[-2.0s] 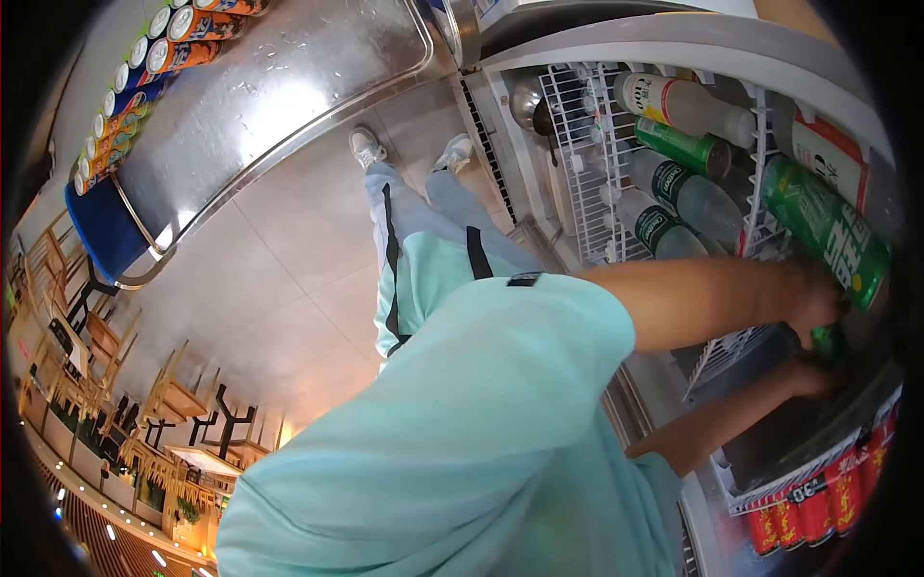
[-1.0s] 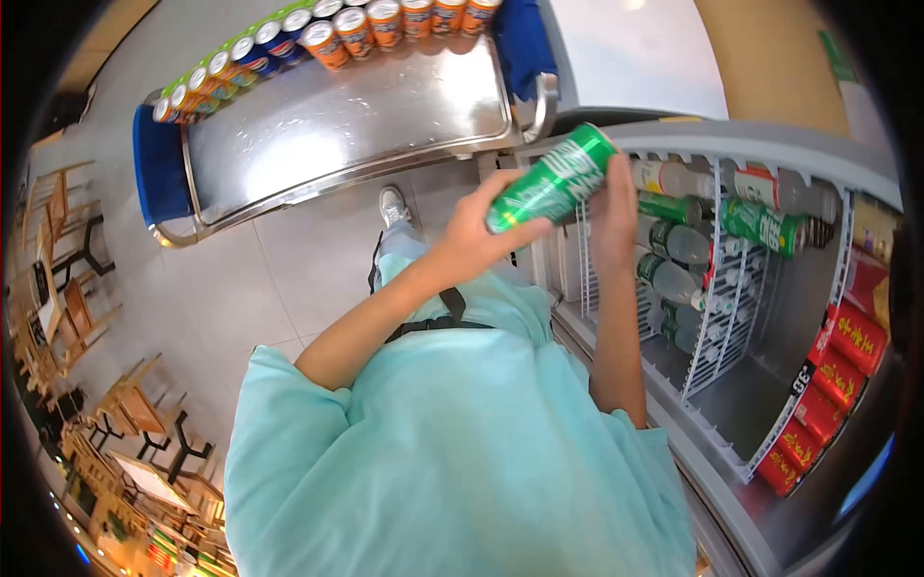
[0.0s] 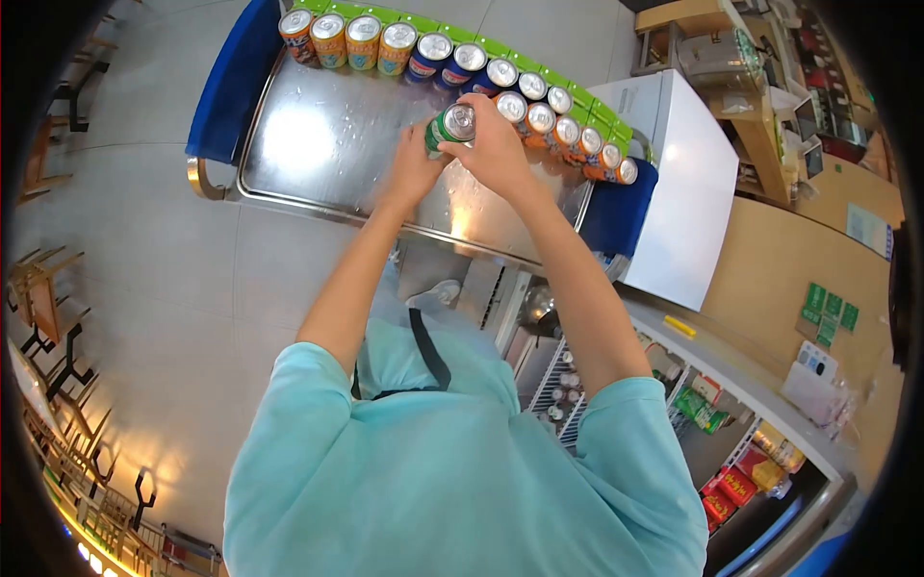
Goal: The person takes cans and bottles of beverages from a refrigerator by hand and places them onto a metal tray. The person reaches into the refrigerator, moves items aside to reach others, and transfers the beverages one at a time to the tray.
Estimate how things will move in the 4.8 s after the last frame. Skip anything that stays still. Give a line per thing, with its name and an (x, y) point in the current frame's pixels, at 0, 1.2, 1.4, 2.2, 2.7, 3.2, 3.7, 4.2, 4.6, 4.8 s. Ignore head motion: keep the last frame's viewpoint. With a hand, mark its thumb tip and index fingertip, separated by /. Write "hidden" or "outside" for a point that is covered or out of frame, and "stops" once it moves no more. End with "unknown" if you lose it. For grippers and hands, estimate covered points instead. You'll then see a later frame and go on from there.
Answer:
green Sprite can: (450, 128) (470, 106) stops
green Sprite can: (697, 408) (697, 408) (697, 408) (697, 408) (697, 408) (697, 408) (697, 408) (697, 408) (695, 416) (688, 425)
left hand: (452, 154)/(432, 118) (405, 243)/(404, 240) (500, 235)/(498, 231) (678, 454)/(689, 452) (682, 446)/(690, 441) (683, 472)/(693, 465) (662, 407)/(674, 401) (679, 422)/(697, 407) (679, 421)/(703, 411) (675, 425)/(702, 416)
right hand: (444, 145)/(463, 104) (529, 298)/(532, 290) (604, 306)/(609, 299) (685, 454)/(689, 452) (689, 432)/(691, 431) (690, 428)/(693, 428) (701, 419)/(705, 418) (707, 441)/(715, 441) (695, 426)/(708, 437) (691, 433)/(701, 444)

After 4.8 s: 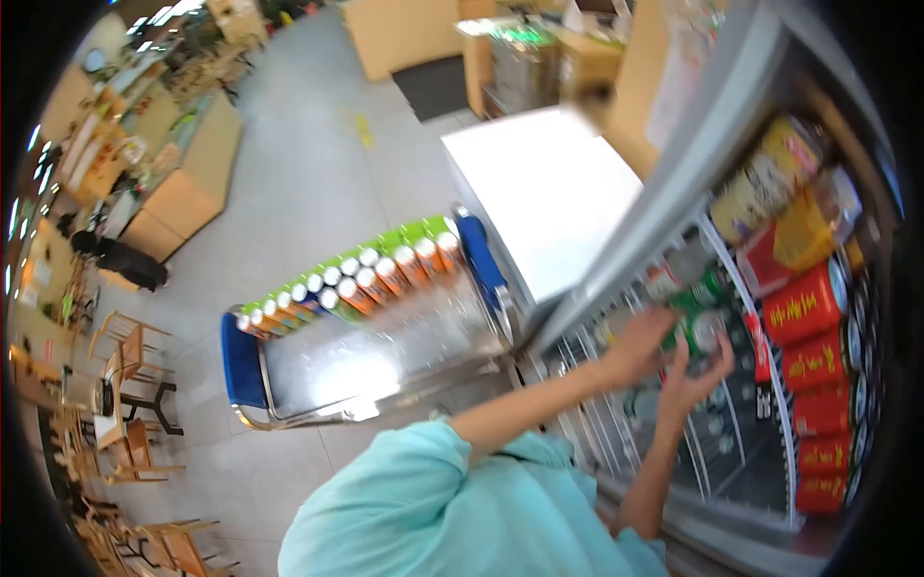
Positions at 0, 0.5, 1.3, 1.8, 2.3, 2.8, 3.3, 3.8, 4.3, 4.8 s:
green Sprite can: (694, 335) (550, 353) (419, 403) (349, 364) (333, 366) (317, 324) (322, 313) stops
left hand: (667, 354)/(679, 311) (553, 388)/(545, 336) (433, 427)/(412, 398) (356, 382)/(344, 358) (340, 375)/(325, 355) (324, 334)/(313, 329) (333, 374)/(334, 369) (355, 388)/(357, 383) (566, 355)/(575, 340) (679, 346)/(681, 301)
right hand: (682, 341)/(718, 333) (550, 358)/(566, 321) (412, 414)/(415, 382) (335, 376)/(335, 346) (326, 370)/(315, 348) (310, 326)/(295, 308) (379, 369)/(373, 356) (477, 389)/(476, 381) (657, 332)/(668, 319) (686, 294)/(716, 277)

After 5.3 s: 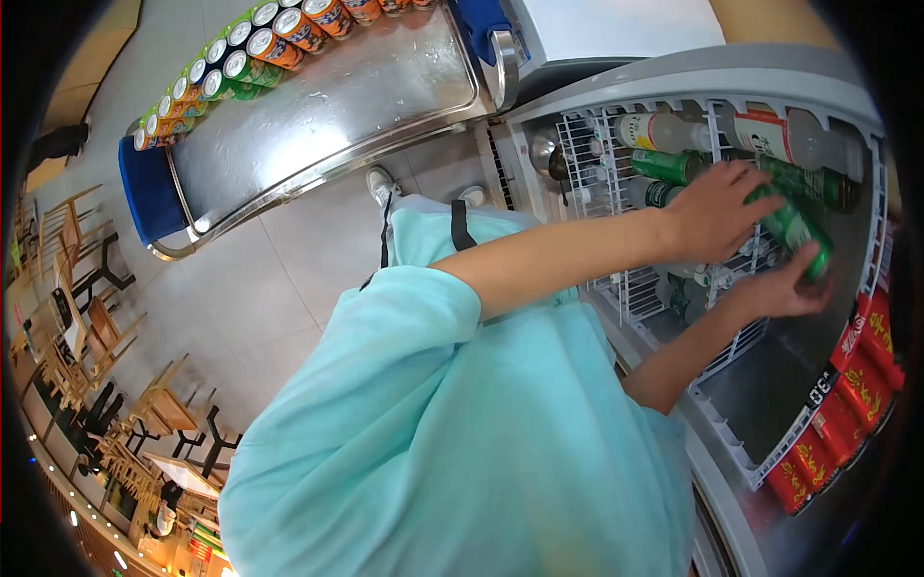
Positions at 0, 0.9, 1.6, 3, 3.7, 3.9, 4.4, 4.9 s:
green Sprite can: (788, 224) (335, 185) (196, 119) (211, 105) stops
green Sprite can: (794, 176) (794, 176) (794, 176) (794, 176) (794, 176) (808, 179) (803, 196) (763, 273)
left hand: (747, 239)/(778, 196) (336, 224)/(330, 188) (211, 129)/(190, 125) (322, 158)/(326, 146) (784, 250)/(811, 224) (780, 214)/(801, 178) (775, 212)/(793, 170) (718, 292)/(764, 258)
right hand: (812, 240)/(827, 267) (316, 189)/(326, 140) (178, 144)/(168, 117) (381, 121)/(384, 111) (817, 229)/(825, 231) (812, 195)/(829, 206) (814, 196)/(826, 219) (796, 308)/(800, 296)

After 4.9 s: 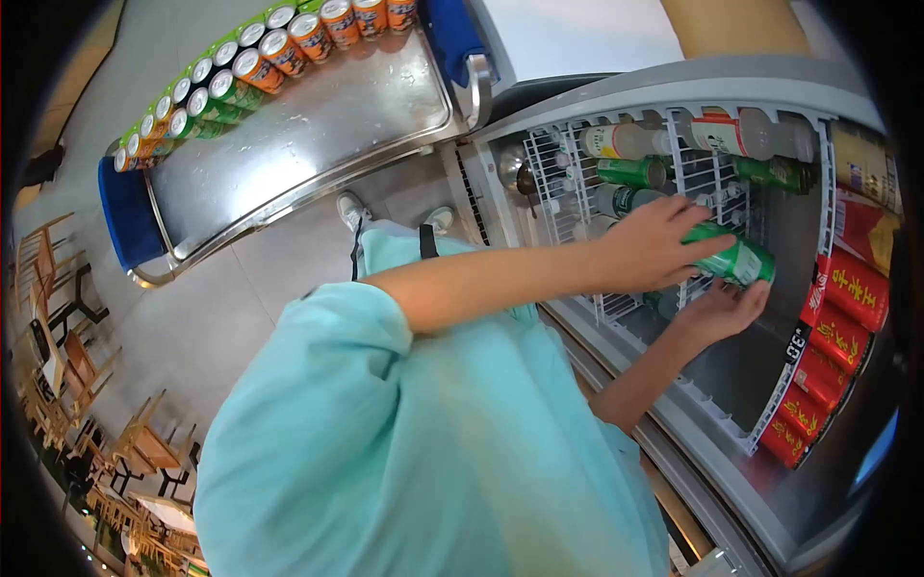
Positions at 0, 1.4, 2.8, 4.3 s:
green Sprite can: (728, 255) (172, 162) (173, 146) (173, 146)
left hand: (688, 275)/(726, 239) (184, 169)/(165, 165) (249, 187)/(240, 178) (730, 200)/(745, 178)
right hand: (761, 280)/(764, 271) (163, 174)/(143, 159) (403, 163)/(406, 159) (719, 198)/(730, 197)

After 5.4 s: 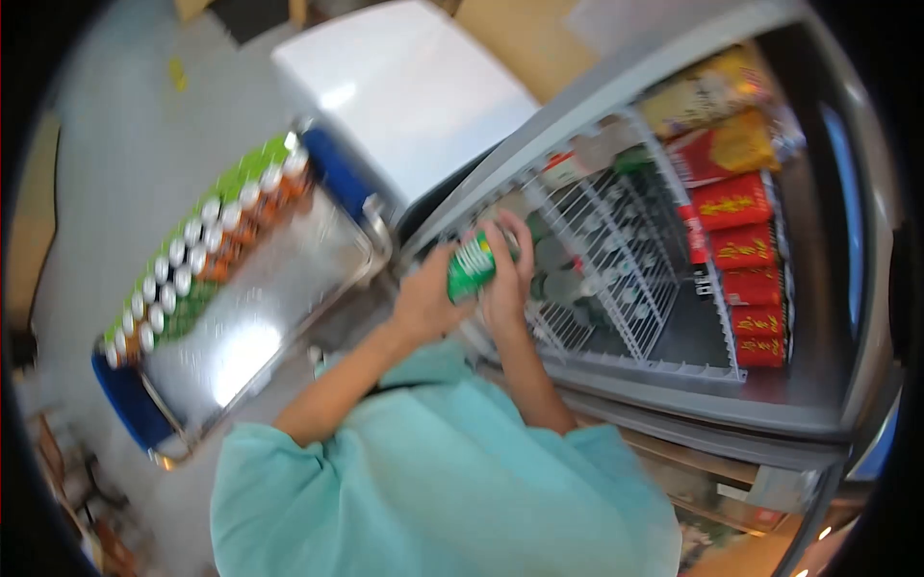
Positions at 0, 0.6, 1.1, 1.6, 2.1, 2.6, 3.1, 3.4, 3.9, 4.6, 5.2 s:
green Sprite can: (472, 265) (209, 371) (138, 380) (138, 368) (152, 355) stops
green Sprite can: (632, 160) (632, 160) (632, 160) (632, 160) (632, 160) (632, 160) (632, 160) (632, 160) (631, 166) (628, 239) (388, 314)
left hand: (473, 296)/(458, 246) (239, 367)/(215, 367) (165, 366)/(146, 371) (166, 354)/(149, 358) (169, 344)/(158, 356) (181, 348)/(164, 363) (334, 286)/(336, 276) (544, 268)/(550, 252) (627, 187)/(621, 163) (623, 275)/(605, 224) (410, 331)/(371, 299)
right hand: (492, 228)/(505, 213) (194, 359)/(212, 332) (143, 387)/(126, 368) (145, 367)/(126, 358) (415, 332)/(416, 328) (412, 340)/(411, 335) (490, 236)/(486, 226) (630, 207)/(627, 201) (644, 165)/(647, 151) (645, 225)/(651, 208) (389, 337)/(385, 285)

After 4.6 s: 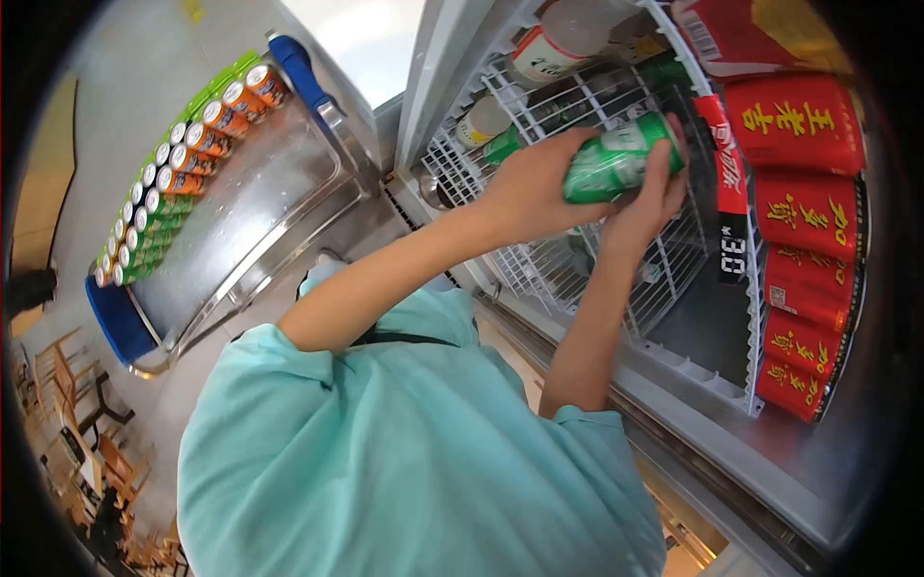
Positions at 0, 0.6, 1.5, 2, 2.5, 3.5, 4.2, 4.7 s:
green Sprite can: (624, 159) (277, 231) (136, 321) (122, 284) stops
green Sprite can: (664, 72) (664, 72) (664, 72) (664, 72) (664, 72) (664, 72) (670, 68) (681, 85)
left hand: (609, 212)/(592, 133) (314, 251)/(271, 213) (151, 320)/(135, 320) (133, 290)/(123, 295) (142, 311)/(143, 313) (156, 274)/(166, 298) (662, 144)/(666, 123) (672, 114)/(662, 69)
right hand: (652, 140)/(668, 123) (259, 259)/(247, 198) (129, 340)/(112, 327) (115, 302)/(101, 290) (122, 299)/(122, 291) (407, 188)/(400, 239) (692, 65)/(708, 60) (683, 90)/(714, 87)

